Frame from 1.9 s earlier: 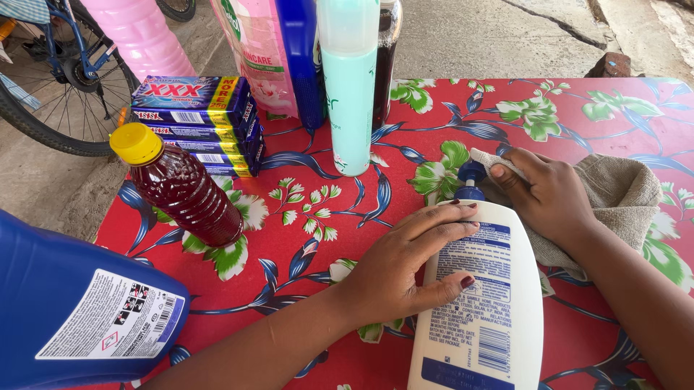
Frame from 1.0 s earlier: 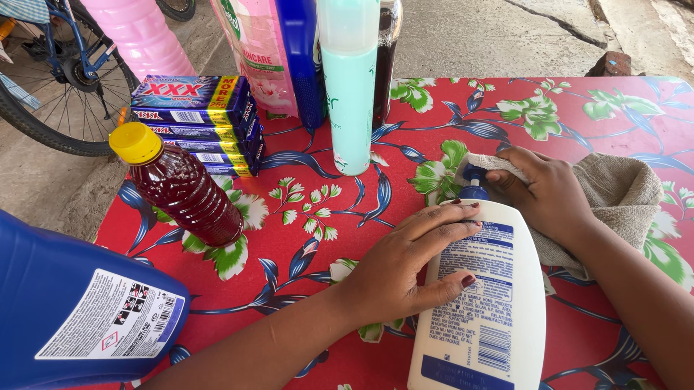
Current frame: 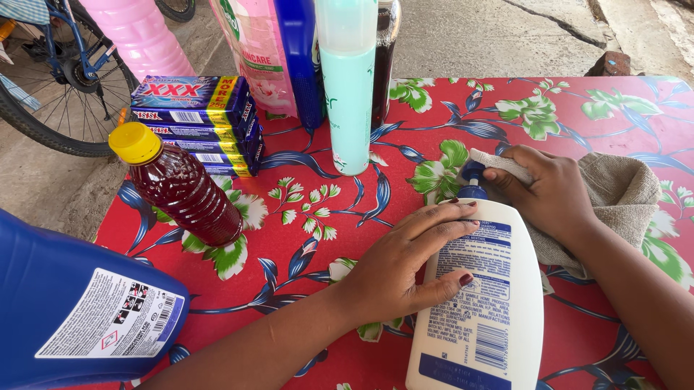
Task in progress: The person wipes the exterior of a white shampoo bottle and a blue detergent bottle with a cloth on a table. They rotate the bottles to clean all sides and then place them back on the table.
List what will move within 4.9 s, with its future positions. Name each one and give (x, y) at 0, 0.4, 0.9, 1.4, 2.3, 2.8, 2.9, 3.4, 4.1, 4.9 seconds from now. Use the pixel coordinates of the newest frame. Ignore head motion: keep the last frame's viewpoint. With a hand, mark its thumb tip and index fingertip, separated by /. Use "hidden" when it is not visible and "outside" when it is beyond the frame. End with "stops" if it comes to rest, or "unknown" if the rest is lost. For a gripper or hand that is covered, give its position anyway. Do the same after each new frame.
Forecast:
white shampoo bottle with blue pump: (478, 295) (479, 294) (481, 294) (481, 294) (492, 291) (495, 292) stops
left hand: (464, 285)/(474, 227) (460, 285)/(474, 228) (465, 285)/(475, 228) (466, 288)/(474, 228) (474, 320)/(498, 294) (476, 322)/(503, 298) (476, 322)/(503, 298) (475, 321)/(504, 297) (476, 321)/(504, 298) (467, 317)/(502, 295)

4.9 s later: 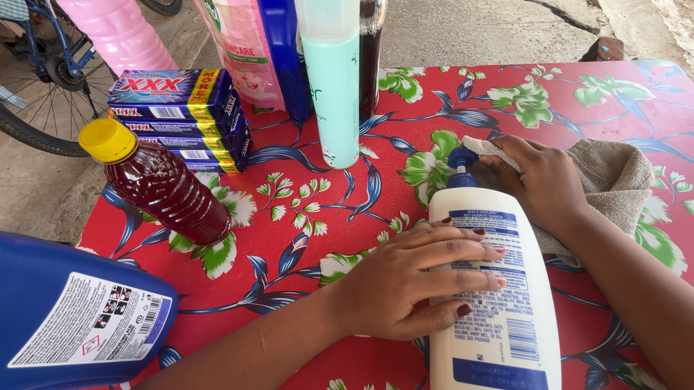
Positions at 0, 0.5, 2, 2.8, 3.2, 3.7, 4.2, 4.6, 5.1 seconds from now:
white shampoo bottle with blue pump: (489, 283) (487, 280) (481, 273) (477, 273) (482, 275) (450, 265) (456, 262) (455, 266) (459, 267)
grey-beige cloth: (591, 193) (593, 195) (549, 226) (549, 223) (564, 217) (550, 262) (589, 210) (548, 274) (562, 225)
left hand: (458, 309)/(492, 286) (452, 305)/(475, 282) (465, 333)/(465, 279) (465, 318)/(467, 268) (466, 315)/(474, 272) (469, 297)/(470, 229) (465, 272)/(473, 208) (444, 253)/(469, 207) (453, 262)/(478, 220)
right hand: (484, 162)/(496, 145) (488, 160)/(495, 140) (537, 266)/(523, 269) (557, 283)/(508, 253) (554, 250)/(533, 215) (495, 368)/(449, 353) (524, 234)/(514, 201) (487, 367)/(449, 353) (515, 273)/(479, 235)

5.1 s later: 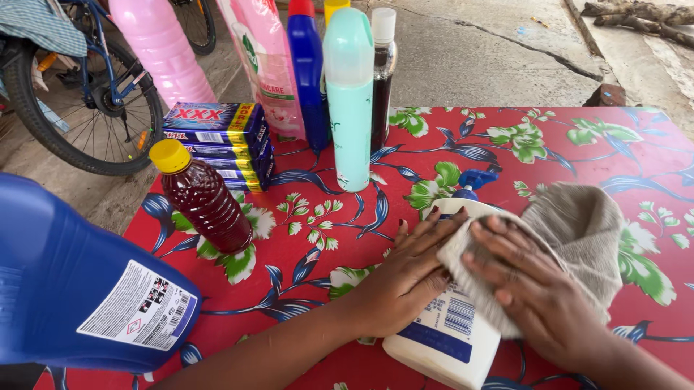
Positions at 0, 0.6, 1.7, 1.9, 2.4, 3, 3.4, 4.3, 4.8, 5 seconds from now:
white shampoo bottle with blue pump: (453, 284) (448, 286) (466, 293) (468, 295) (474, 288) (486, 301) (504, 298) (500, 288) stops
grey-beige cloth: (542, 249) (552, 263) (551, 267) (557, 274) (549, 270) (558, 253) (558, 277) (561, 253) (565, 257) (567, 251)
left hand: (448, 278)/(471, 242) (439, 272)/(452, 224) (444, 282)/(454, 239) (458, 335)/(455, 242) (468, 345)/(453, 225) (488, 350)/(499, 331) (480, 365)/(520, 342) (475, 364)/(512, 359) (481, 365)/(516, 357) (481, 361)/(518, 358)
right hand: (502, 291)/(471, 256) (498, 281)/(469, 239) (503, 326)/(479, 265) (513, 315)/(480, 263) (499, 375)/(467, 308) (528, 288)/(503, 265) (544, 235)/(527, 217) (541, 254)/(508, 224) (541, 253)/(513, 231) (530, 313)/(510, 281)

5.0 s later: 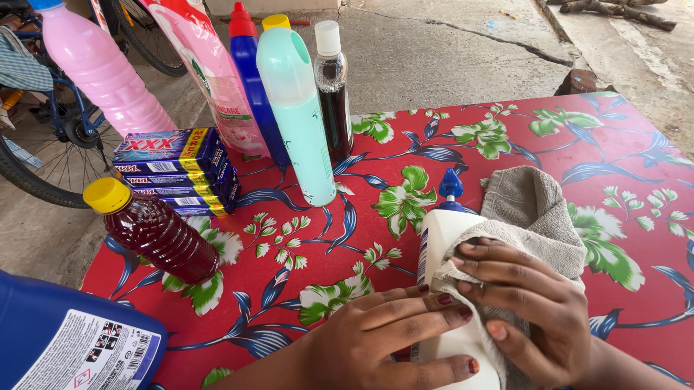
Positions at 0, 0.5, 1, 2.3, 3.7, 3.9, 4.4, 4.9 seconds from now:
white shampoo bottle with blue pump: (458, 295) (454, 295) (446, 287) (453, 291) (431, 281) (428, 278) stops
grey-beige cloth: (520, 249) (517, 249) (508, 270) (518, 248) (519, 268) (524, 262) stops
left hand: (442, 376)/(476, 371) (443, 374)/(472, 367) (434, 388)/(441, 291) outside/(430, 272) (399, 272)/(404, 233) (399, 269)/(406, 230) (389, 258)/(405, 225) (389, 260)/(407, 227)
right hand: (490, 318)/(469, 286) (490, 315)/(476, 298) (468, 372)/(458, 362) (492, 247)/(469, 211) (452, 332)/(418, 294) (480, 243)/(459, 205) (463, 268)/(438, 222) (463, 266)/(440, 219)

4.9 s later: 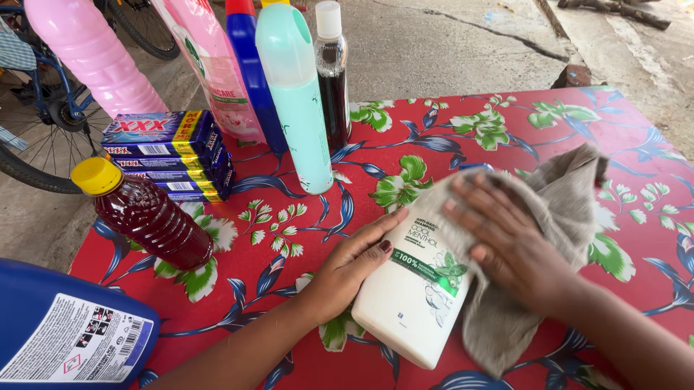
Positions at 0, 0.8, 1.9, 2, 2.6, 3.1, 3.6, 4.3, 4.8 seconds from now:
left hand: (387, 248)/(406, 216) (385, 244)/(402, 214) (384, 245)/(401, 213) (383, 242)/(401, 210) (381, 243)/(398, 209) (380, 241)/(398, 208) (390, 253)/(398, 214) (424, 301)/(423, 232) (425, 301)/(424, 232)
right hand: (461, 254)/(439, 207) (468, 305)/(479, 285) (467, 318)/(480, 294) (470, 301)/(484, 282) (493, 311)/(473, 311) (461, 313)/(440, 270) (487, 324)/(485, 309) (483, 310)/(478, 287) (482, 305)/(479, 280)

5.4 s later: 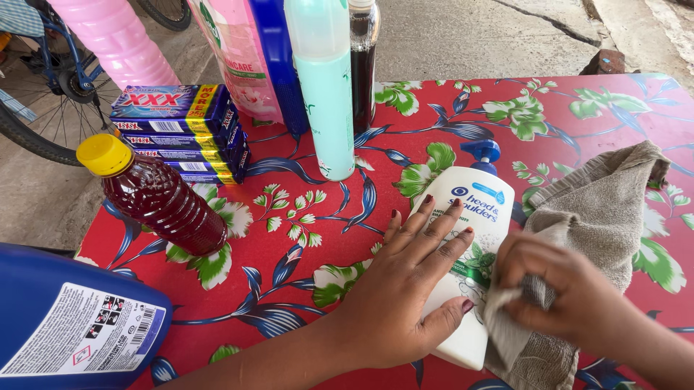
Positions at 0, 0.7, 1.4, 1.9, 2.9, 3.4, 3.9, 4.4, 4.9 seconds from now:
white shampoo bottle with blue pump: (458, 260) (459, 262) (461, 263) (468, 263) (473, 266) (476, 269) (483, 270) (477, 277) (425, 298)
grey-beige cloth: (569, 249) (575, 253) (577, 259) (571, 258) (580, 255) (583, 245) (558, 262) (576, 230) (589, 224)
left hand: (464, 307)/(468, 232) (464, 303)/(468, 233) (465, 307)/(471, 235) (465, 304)/(472, 232) (466, 310)/(475, 234) (475, 338)/(466, 223) (492, 365)/(445, 213) (466, 357)/(497, 304) (457, 340)/(460, 247)
right hand: (505, 306)/(517, 289) (504, 307)/(518, 289) (504, 313)/(521, 295) (530, 235)/(540, 228) (517, 254)/(517, 241) (530, 239)/(508, 201) (478, 335)/(446, 279) (583, 182)/(572, 183) (626, 174)/(611, 173)

